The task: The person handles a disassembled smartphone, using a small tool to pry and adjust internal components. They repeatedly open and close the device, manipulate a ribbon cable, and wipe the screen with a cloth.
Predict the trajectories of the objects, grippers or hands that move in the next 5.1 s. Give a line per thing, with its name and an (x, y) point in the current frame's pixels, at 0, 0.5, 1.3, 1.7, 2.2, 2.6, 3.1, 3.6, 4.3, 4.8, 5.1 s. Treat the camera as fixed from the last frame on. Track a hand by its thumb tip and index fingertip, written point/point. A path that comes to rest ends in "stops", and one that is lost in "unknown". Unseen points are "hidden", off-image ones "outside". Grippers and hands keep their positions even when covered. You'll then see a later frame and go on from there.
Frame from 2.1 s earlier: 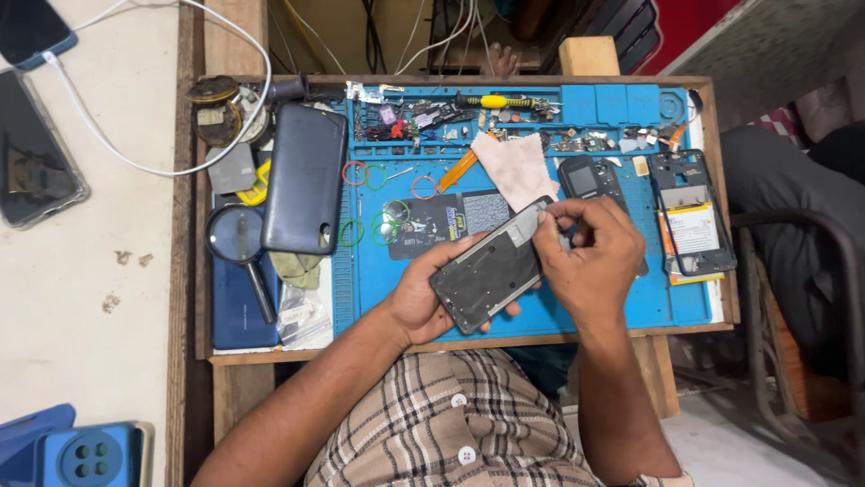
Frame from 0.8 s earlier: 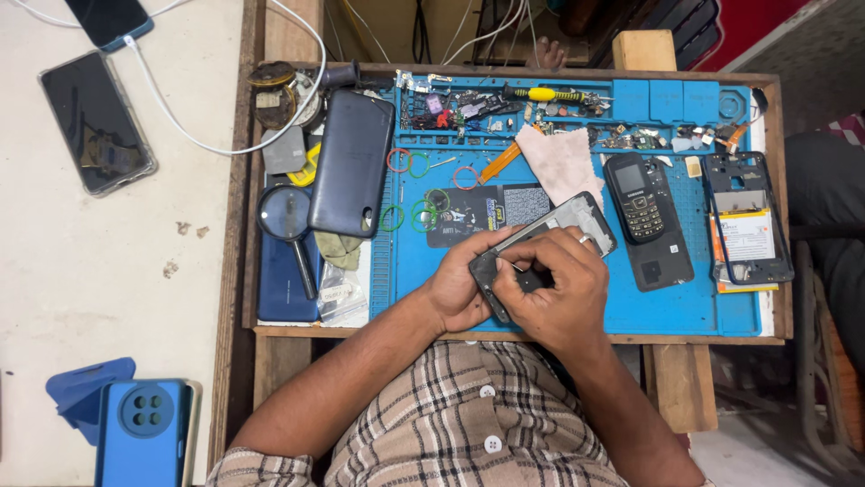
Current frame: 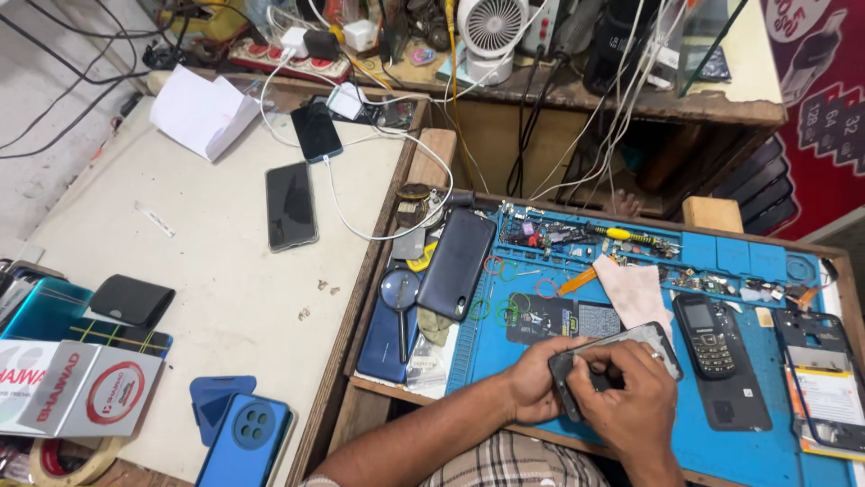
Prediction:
disassembled smartphone chassis: (615, 354) (612, 353) (598, 364) (599, 360) (594, 356) (597, 357) (596, 356) (617, 375) (602, 361) (604, 349) (595, 354)
small white plastic nozzle tool: hidden hidden hidden hidden hidden hidden hidden hidden hidden (752, 295) (738, 308)
left hand: (576, 339)/(609, 365) (576, 336)/(609, 367) (574, 338)/(614, 363) (573, 341)/(613, 366) (569, 332)/(611, 347) (569, 332)/(610, 348) (568, 331)/(609, 342) (586, 347)/(629, 348) (573, 335)/(618, 337) (567, 321)/(622, 335) (559, 322)/(619, 345)
right hand: (577, 363)/(590, 358) (582, 360)/(593, 356) (593, 358)/(602, 353) (595, 355)/(604, 353) (590, 348)/(598, 348) (591, 350)/(598, 348) (601, 351)/(610, 349) (711, 382)/(716, 384) (707, 352)/(718, 345) (755, 305)/(757, 296) (739, 306)/(738, 285)

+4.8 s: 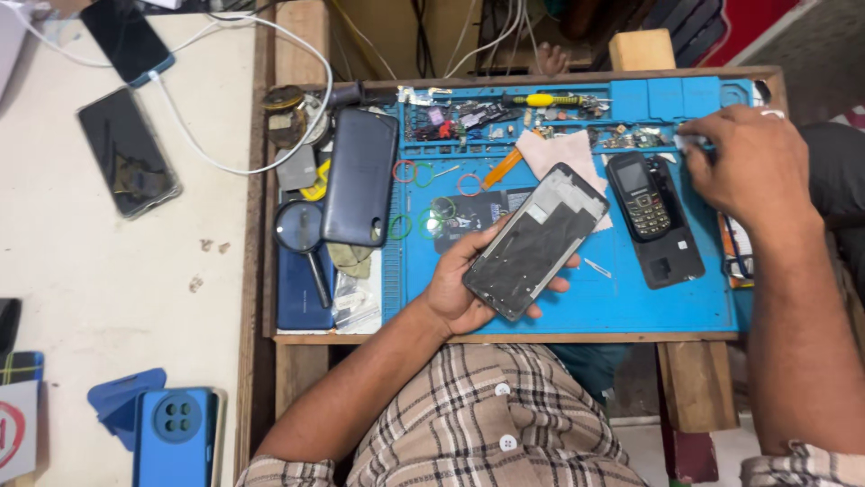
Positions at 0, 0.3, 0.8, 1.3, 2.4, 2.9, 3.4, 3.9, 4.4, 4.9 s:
disassembled smartphone chassis: (537, 241) (527, 249) (529, 271) (527, 231) (521, 225) (524, 221) (532, 230) (536, 239) (530, 224) (518, 219)
small white plastic nozzle tool: (683, 141) (671, 159) (646, 197) (624, 214) (568, 236) (563, 242) (557, 263) (551, 276) (624, 226) (613, 211)
left hand: (492, 220)/(554, 220) (484, 224)/(552, 232) (498, 252)/(555, 239) (486, 221)/(538, 198) (483, 215)/(547, 210) (489, 211)/(547, 216) (505, 219)/(550, 233) (514, 225)/(553, 246) (504, 219)/(548, 223) (499, 221)/(538, 209)
right hand: (686, 152)/(688, 141) (671, 158)/(670, 133) (647, 213)/(649, 189) (620, 219)/(614, 197) (586, 244)/(582, 224) (579, 248)/(576, 232) (565, 268)/(561, 256) (564, 283)/(558, 273) (634, 215)/(621, 204) (626, 210)/(628, 188)

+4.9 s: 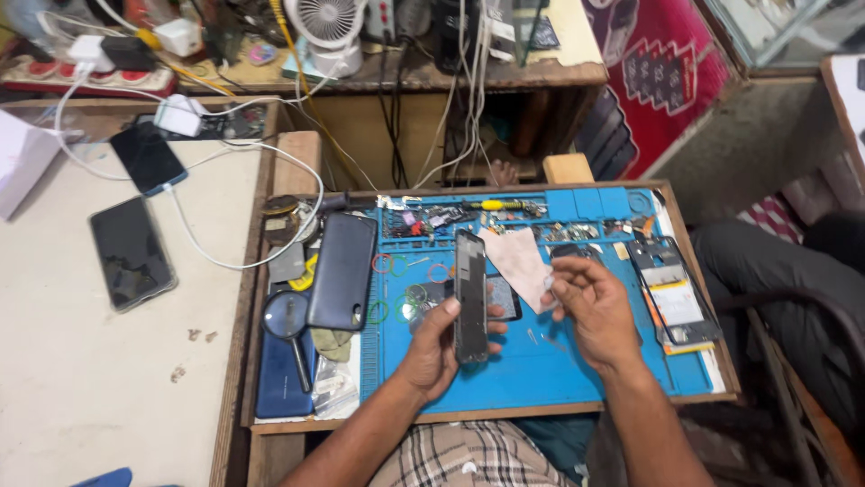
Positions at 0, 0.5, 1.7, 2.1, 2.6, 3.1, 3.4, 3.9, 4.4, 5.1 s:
disassembled smartphone chassis: (470, 296) (460, 287) (498, 315) (496, 316) (501, 325) (504, 332) (493, 329) (516, 347) (517, 357) (489, 331)
small white plastic nozzle tool: (549, 285) (650, 241) (525, 297) (520, 302) (531, 321) (534, 331) (523, 336) hidden hidden (521, 320)
left hand: (454, 298)/(487, 288) (441, 293)/(479, 279) (502, 366)/(517, 310) (497, 365)/(515, 308) (498, 374)/(519, 333) (500, 381)/(524, 343) (490, 368)/(518, 340) (502, 407)/(530, 360) (501, 420)/(532, 368) (498, 374)/(515, 316)
right hand: (558, 284)/(557, 266) (651, 247)/(663, 225) (536, 303)/(535, 297) (526, 315)/(527, 302) (537, 333)/(528, 315) (546, 334)/(537, 320) (539, 340)/(534, 332) (540, 337)/(538, 335) (546, 345)/(542, 343) (536, 326)/(530, 309)

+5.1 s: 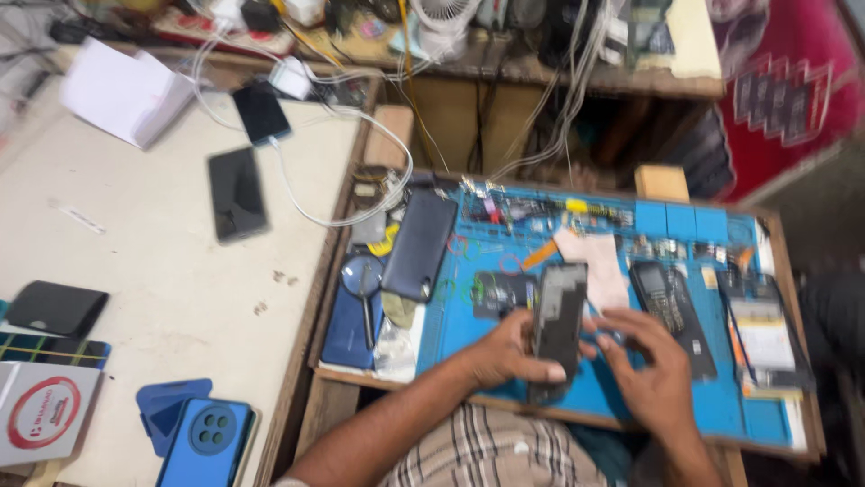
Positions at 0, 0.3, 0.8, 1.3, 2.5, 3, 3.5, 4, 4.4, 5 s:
disassembled smartphone chassis: (557, 329) (553, 323) (557, 329) (545, 295) (569, 308) (571, 306) (553, 305) (543, 299) (541, 297) (553, 307)
small white plastic nozzle tool: (591, 326) (585, 307) (585, 320) (616, 310) (587, 327) (592, 333) (582, 324) (598, 314) (605, 314) (588, 319)
left hand: (560, 373)/(587, 321) (553, 370)/(586, 315) (557, 384)/(586, 332) (515, 307)/(567, 296) (538, 334)/(569, 282) (538, 341)/(569, 281) (515, 297)/(561, 294) (497, 274)/(563, 294) (495, 269)/(559, 287) (516, 290)/(559, 301)
right hand: (605, 336)/(603, 317) (593, 332)/(594, 303) (587, 336)/(583, 313) (618, 320)/(615, 304) (592, 331)/(592, 318) (595, 336)/(593, 325) (587, 327)/(586, 316) (606, 321)/(603, 307) (613, 321)/(604, 313) (600, 324)/(591, 313)

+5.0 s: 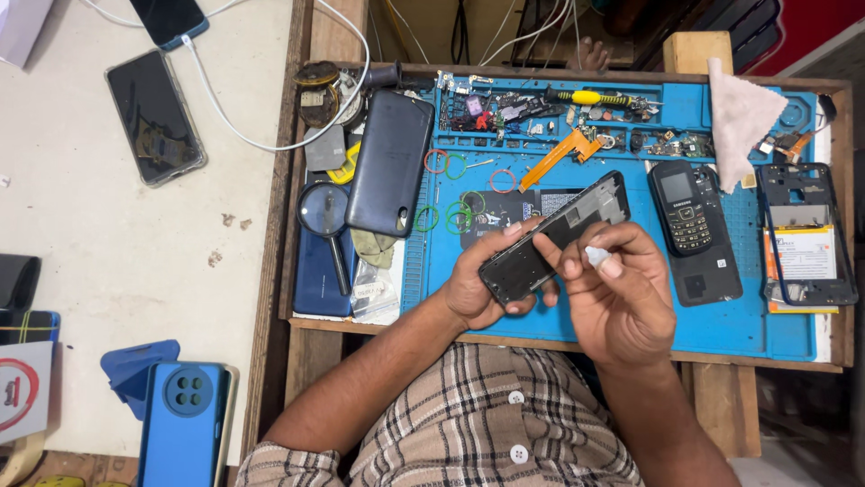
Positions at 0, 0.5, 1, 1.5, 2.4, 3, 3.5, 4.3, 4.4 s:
disassembled smartphone chassis: (554, 238) (557, 238) (558, 238) (559, 238) (572, 235) (574, 233) (550, 228) stops
small white plastic nozzle tool: (596, 257) (595, 263) (588, 267) (584, 268) (639, 264) (624, 264) (630, 266) (655, 256) (651, 254)
left hand: (510, 223)/(562, 229) (517, 226)/(565, 221) (512, 219)/(566, 223) (517, 221)/(566, 222) (550, 299)/(569, 211) (545, 298)/(568, 209) (485, 204)/(563, 212) (476, 196)/(564, 212) (479, 197)/(567, 213)
right hand: (611, 263)/(601, 250) (607, 269)/(594, 258) (601, 273)/(589, 260) (596, 275)/(584, 259) (647, 273)/(638, 261) (630, 274)/(630, 258) (634, 275)/(634, 265) (656, 266)/(674, 254) (654, 264)/(681, 256)

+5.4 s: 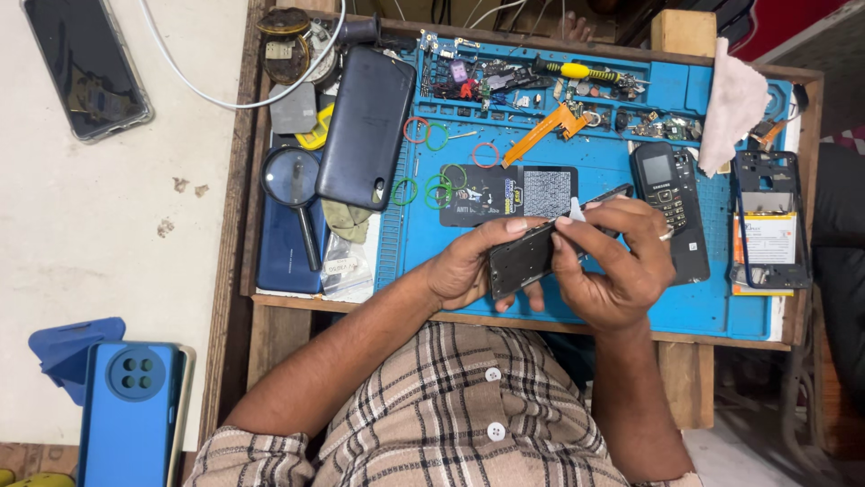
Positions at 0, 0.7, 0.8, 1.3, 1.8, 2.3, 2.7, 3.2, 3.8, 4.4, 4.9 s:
disassembled smartphone chassis: (547, 248) (536, 256) (536, 256) (536, 259) (537, 261) (537, 261) (561, 214) (555, 202) (560, 207) stops
small white plastic nozzle tool: (576, 211) (559, 211) (559, 209) (561, 213) (563, 213) (563, 214) (628, 214) (598, 232) (599, 225) (588, 226) (584, 228)
left hand: (515, 218)/(565, 237) (518, 216)/(549, 259) (518, 216)/(549, 259) (521, 218)/(550, 262) (521, 218)/(553, 262) (524, 223)/(562, 251) (531, 264)/(560, 191) (540, 290)/(547, 175) (547, 296)/(547, 174) (547, 279)/(545, 175) (546, 276)/(551, 178)
right hand: (552, 231)/(564, 223) (543, 231)/(550, 222) (541, 231)/(550, 223) (540, 233)/(551, 225) (542, 234)/(553, 226) (539, 236)/(555, 228) (608, 223)/(618, 221) (577, 253)/(599, 236) (577, 255)/(605, 224) (560, 261)/(594, 224) (557, 260)/(591, 226)

